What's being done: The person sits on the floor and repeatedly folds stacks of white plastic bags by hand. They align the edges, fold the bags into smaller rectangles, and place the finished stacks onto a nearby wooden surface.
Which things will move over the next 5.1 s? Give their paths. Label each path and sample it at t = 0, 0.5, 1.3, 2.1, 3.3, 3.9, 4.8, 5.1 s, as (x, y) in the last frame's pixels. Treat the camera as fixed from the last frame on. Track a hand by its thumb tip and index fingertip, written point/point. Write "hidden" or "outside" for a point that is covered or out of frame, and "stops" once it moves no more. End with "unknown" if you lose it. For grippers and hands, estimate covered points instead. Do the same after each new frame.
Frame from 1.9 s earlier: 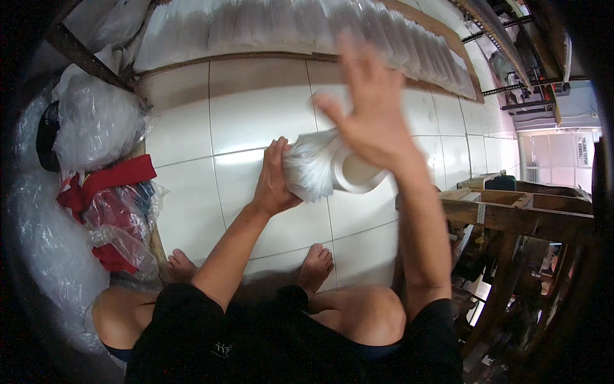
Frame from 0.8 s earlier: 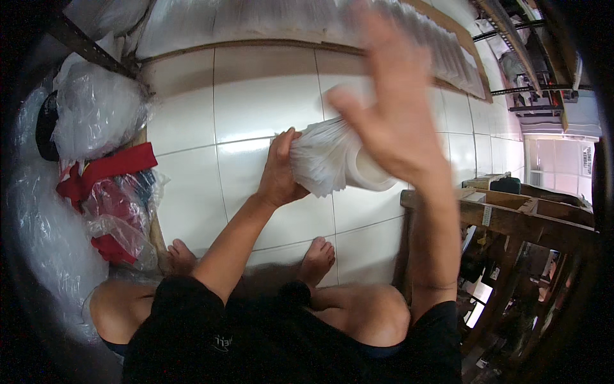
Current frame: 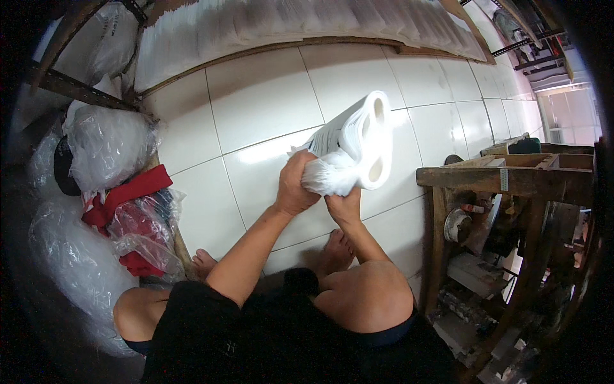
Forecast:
stack of white printed plastic bags: (347, 144) (301, 142) (296, 157) (307, 160) (307, 160) (306, 159) (299, 158) (316, 150)
left hand: (328, 178)/(316, 158) (258, 117)/(257, 120) (253, 137)/(240, 139) (249, 132)/(232, 129) (248, 131)/(231, 128) (251, 130)/(220, 117) (279, 175)/(260, 152) (315, 157)/(304, 132)
right hand: (324, 183)/(336, 163) (360, 148)/(357, 145) (322, 172)/(321, 168) (370, 170)/(377, 169) (354, 124)/(354, 112) (328, 193)/(344, 166) (341, 179)/(352, 154) (341, 145)/(352, 121)

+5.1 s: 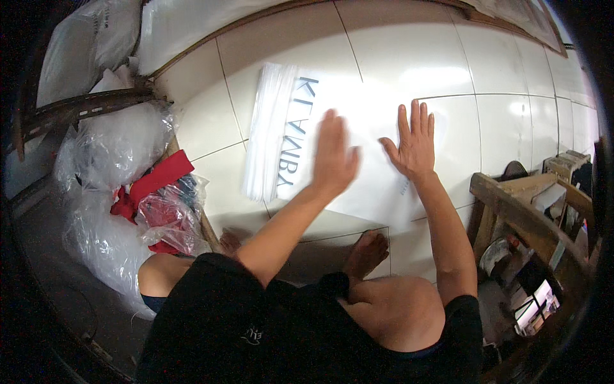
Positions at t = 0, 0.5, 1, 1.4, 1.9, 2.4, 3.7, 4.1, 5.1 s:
stack of white printed plastic bags: (355, 139) (345, 147) (346, 149) (346, 147) (344, 145) (321, 144) (304, 128) (336, 153) (329, 153)
left hand: (353, 149)/(339, 118) (326, 114)/(302, 84) (309, 113)/(297, 72) (283, 115)/(253, 91) (282, 111)/(264, 98) (275, 115)/(271, 104) (283, 153)/(249, 135) (326, 181)/(266, 147) (328, 178)/(283, 148)

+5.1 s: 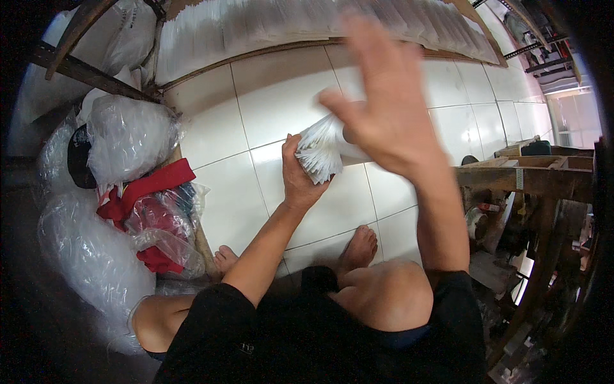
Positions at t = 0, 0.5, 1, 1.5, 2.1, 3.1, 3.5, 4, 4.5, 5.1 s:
stack of white printed plastic bags: (334, 146) (348, 138) (358, 148) (362, 139) outside hidden hidden hidden hidden hidden
left hand: (330, 172)/(301, 139) (327, 167)/(303, 139) (338, 178)/(328, 159) (337, 178)/(329, 160) (228, 121)/(245, 127) unknown
right hand: (300, 120)/(329, 45) (419, 125)/(434, 88) (335, 182)/(347, 162) (348, 166)/(354, 156) (496, 148)/(504, 116) unknown

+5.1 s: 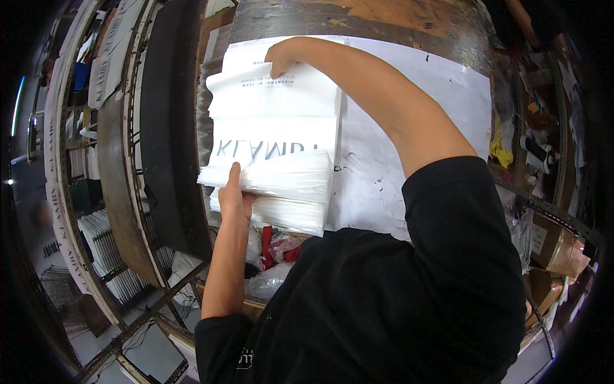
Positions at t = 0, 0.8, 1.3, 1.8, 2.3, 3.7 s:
stack of white printed plastic bags: (272, 130) (271, 125) (261, 135) (260, 134) (258, 120) (229, 169)
left hand: (236, 164)/(242, 169) (271, 148)/(264, 153) (276, 157)/(268, 161) (277, 157)/(269, 162) (280, 159)/(271, 162) (236, 209)/(232, 190)
right hand: (276, 80)/(271, 70) (276, 83)/(274, 73) (284, 121)/(254, 109) (276, 80)/(247, 64) (292, 39)/(277, 21) (319, 99)/(290, 69)

